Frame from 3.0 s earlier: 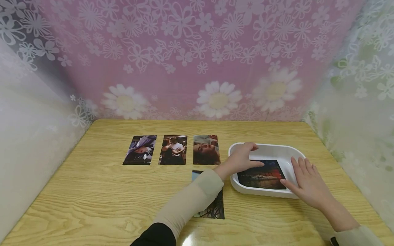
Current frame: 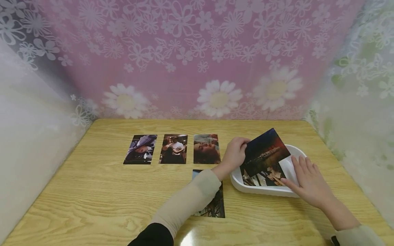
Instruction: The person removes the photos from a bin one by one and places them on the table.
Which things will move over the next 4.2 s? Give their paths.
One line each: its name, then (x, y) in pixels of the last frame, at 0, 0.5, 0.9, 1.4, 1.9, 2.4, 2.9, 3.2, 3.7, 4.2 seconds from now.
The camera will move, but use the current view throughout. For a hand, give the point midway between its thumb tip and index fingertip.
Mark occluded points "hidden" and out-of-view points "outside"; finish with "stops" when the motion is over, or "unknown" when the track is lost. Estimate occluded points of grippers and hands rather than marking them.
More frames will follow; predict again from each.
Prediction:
dark red and blue ship photo: (264, 152) (239, 135) (209, 145) (182, 170) (168, 185) (167, 190) stops
left hand: (252, 143) (224, 138) (198, 154) (171, 177) (158, 190) (157, 195) (156, 195) (165, 181) (205, 159) (244, 155)

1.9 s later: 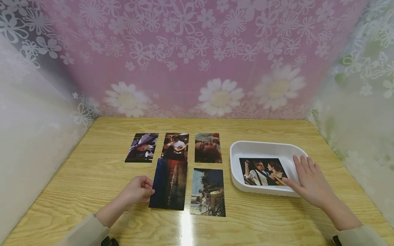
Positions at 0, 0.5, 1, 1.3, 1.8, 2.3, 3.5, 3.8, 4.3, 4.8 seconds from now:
left hand: (159, 188) (158, 193) (157, 193) (166, 179) (207, 158) (245, 154) (270, 163) (266, 170) (264, 172) (263, 171)

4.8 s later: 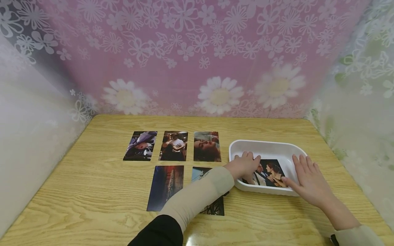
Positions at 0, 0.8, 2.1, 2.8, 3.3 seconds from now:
photo of man in suspenders and woman: (263, 173) (265, 173) (234, 129) (140, 175) (125, 187)
left hand: (263, 171) (267, 164) (222, 129) (134, 176) (118, 188)

